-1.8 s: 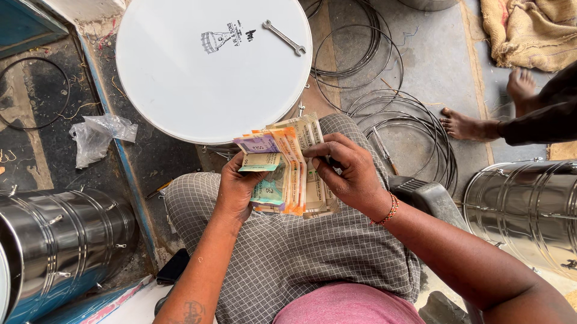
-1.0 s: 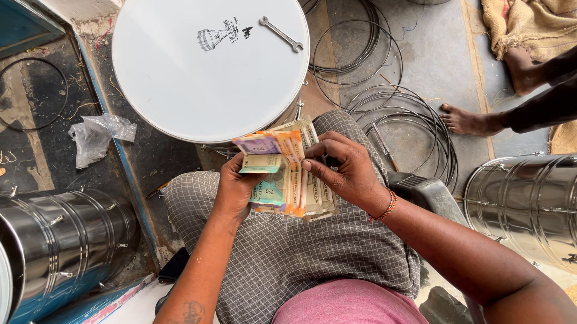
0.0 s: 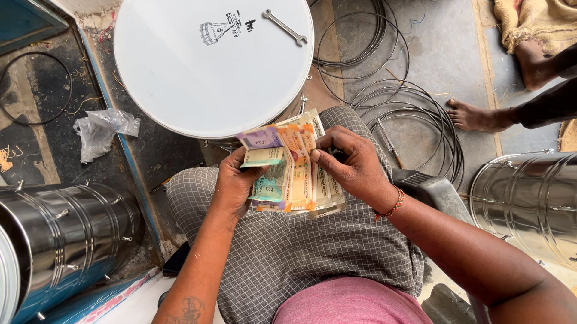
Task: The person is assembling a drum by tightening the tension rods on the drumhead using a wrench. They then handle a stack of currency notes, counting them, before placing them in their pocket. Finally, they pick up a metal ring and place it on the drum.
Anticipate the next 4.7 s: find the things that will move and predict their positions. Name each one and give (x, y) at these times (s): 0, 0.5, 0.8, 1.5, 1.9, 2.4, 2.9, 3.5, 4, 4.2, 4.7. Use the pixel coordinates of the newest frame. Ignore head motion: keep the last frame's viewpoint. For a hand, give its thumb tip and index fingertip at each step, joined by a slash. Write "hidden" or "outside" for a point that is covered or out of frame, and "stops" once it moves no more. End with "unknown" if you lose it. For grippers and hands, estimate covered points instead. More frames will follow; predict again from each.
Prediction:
stack of currency notes: (292, 165) (291, 165) (292, 165) (283, 172) (280, 167) (298, 173) (287, 159) (327, 189) (384, 187) (425, 174) hidden
left hand: (267, 163)/(268, 152) (266, 162)/(266, 150) (267, 164)/(267, 149) (277, 167)/(274, 150) (280, 167)/(276, 148) (274, 162)/(284, 154) (281, 155)/(280, 148) (307, 181)/(315, 177) (369, 194)/(371, 185) (387, 201)/(389, 194) (381, 203)/(381, 203)
right hand: (312, 156)/(316, 153) (314, 155)/(318, 153) (313, 157)/(316, 153) (299, 170)/(304, 122) (294, 176)/(293, 145) (300, 161)/(299, 161) (304, 156)/(290, 140) (344, 179)/(324, 162) (410, 188)/(386, 171) (406, 185)/(406, 167) (390, 223)/(379, 207)

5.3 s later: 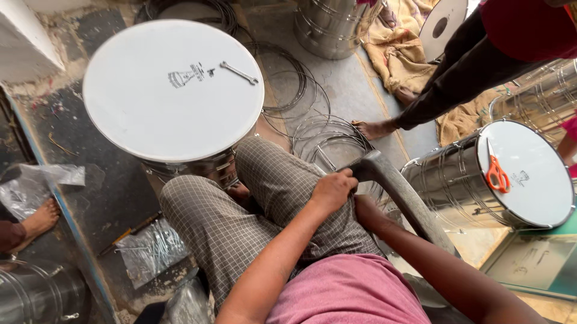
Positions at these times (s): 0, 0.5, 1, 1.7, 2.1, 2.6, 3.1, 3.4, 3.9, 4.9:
left hand: (347, 185)/(352, 186) (348, 185)/(350, 186) (343, 187)/(350, 184) (341, 190)/(341, 189) (339, 191)/(337, 189) (340, 192)/(334, 187) (340, 192)/(333, 189) (345, 207)/(337, 196) (261, 179)/(261, 176) (239, 159)/(238, 159)
right hand: (349, 204)/(346, 202) (346, 206)/(344, 203) (348, 210)/(343, 202) (355, 203)/(350, 196) (339, 196)/(334, 189) (326, 194)/(324, 190) (321, 195)/(320, 192) (355, 226)/(353, 217) (357, 132)/(354, 128) (273, 130)/(272, 124)

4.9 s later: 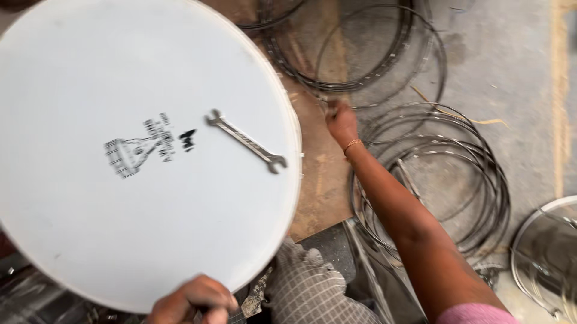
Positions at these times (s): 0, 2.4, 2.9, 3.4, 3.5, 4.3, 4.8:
thin metal ring: (380, 72) (424, 90) (408, 137) (417, 137) stops
thin metal ring: hidden (345, 56) (345, 56) (373, 43) (387, 8) outside (181, 138)
right hand: (331, 115)/(331, 103) (378, 145)/(377, 140) (353, 157)/(353, 152) (340, 102)/(347, 102) (373, 70)/(379, 68) unknown

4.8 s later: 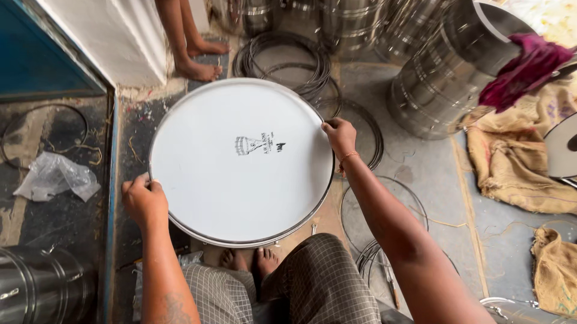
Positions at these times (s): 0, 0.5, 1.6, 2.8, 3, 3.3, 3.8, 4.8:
thin metal ring: (242, 162) (362, 117) (404, 222) stops
thin metal ring: hidden hidden hidden (339, 139) (337, 140) (337, 137) (371, 114) (515, 50)
bundle of dark metal rings: (341, 138) (341, 138) (341, 138) (341, 138) (340, 133) (340, 132) (374, 132) (399, 186)
left hand: (155, 184)/(151, 178) (222, 170)/(218, 159) (209, 206)/(193, 197) unknown
right hand: (324, 125)/(328, 125) (508, 124)/(510, 110) (324, 212)/(327, 215) (339, 177)/(338, 171) (326, 179)/(326, 175) (325, 175)/(325, 172) (387, 136)/(389, 137) outside

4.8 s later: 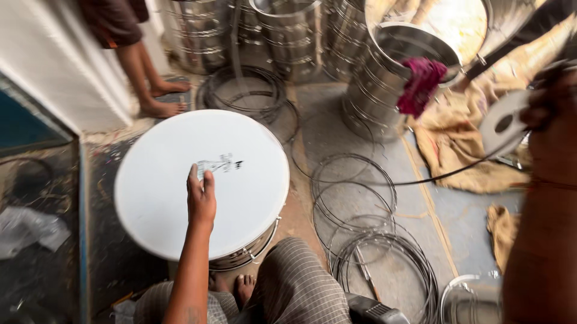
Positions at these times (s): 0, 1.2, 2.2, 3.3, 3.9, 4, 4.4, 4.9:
thin metal ring: (383, 59) (220, 188) (220, 183) (217, 182) (224, 171) (234, 166) (243, 160) (245, 156)
left hand: (209, 173)/(193, 165) (133, 219)/(126, 215) (134, 216)/(127, 215) (130, 215)/(126, 212) (115, 204)/(117, 202) (85, 207)/(83, 213) (116, 315)/(113, 316) outside
right hand: (539, 85)/(528, 96) (297, 166)/(301, 161) (294, 164)/(297, 160) (295, 161)/(297, 155) (304, 155)/(307, 148) (318, 153)/(314, 156) (291, 151)/(289, 150) (277, 152)/(277, 155)

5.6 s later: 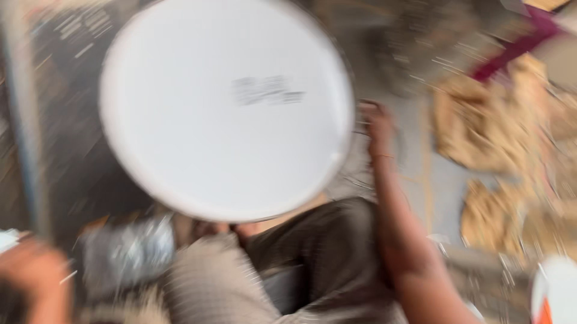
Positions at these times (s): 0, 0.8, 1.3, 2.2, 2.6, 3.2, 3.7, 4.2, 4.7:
bunch of hooked tension rods: (11, 239) (228, 127) stops
single hooked tension rod: hidden hidden (258, 155) (271, 160) (299, 149) (325, 128) (132, 43) (144, 222) (114, 222)
right hand: (363, 107)/(363, 104) (286, 162)/(282, 158) (311, 161)/(303, 150) (294, 185)/(290, 169) (299, 181)/(294, 162) (305, 161)/(309, 158) (295, 160)/(301, 145) (377, 152)/(376, 154) (366, 177)/(366, 169)

